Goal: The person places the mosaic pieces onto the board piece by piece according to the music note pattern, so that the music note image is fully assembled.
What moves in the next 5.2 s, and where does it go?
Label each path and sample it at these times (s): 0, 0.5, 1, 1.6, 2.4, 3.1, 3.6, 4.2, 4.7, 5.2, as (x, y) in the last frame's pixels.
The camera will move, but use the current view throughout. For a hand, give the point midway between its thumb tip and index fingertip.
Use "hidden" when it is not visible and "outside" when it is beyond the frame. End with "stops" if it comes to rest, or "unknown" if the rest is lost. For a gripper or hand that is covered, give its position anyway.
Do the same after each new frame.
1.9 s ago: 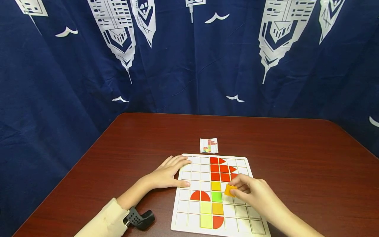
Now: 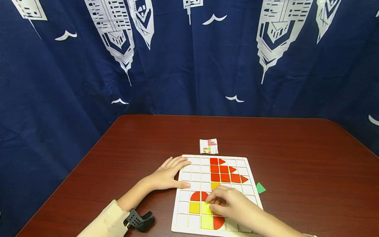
green quarter-circle mosaic tile: (261, 188) (261, 188) (261, 188) (261, 188) (260, 187) (260, 187) (246, 189) (193, 216) (193, 221) (193, 219)
right hand: (212, 205) (250, 187) (267, 184) (261, 187) (262, 187) (261, 185) (248, 187) (195, 214) (198, 218) (197, 219)

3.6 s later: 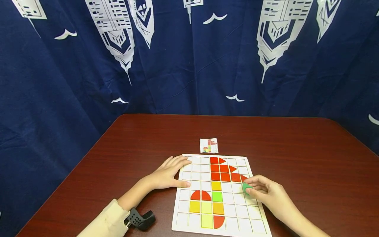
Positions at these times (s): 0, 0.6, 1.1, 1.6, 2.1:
green quarter-circle mosaic tile: (246, 188) (193, 216) stops
right hand: (248, 187) (195, 214) (199, 217) stops

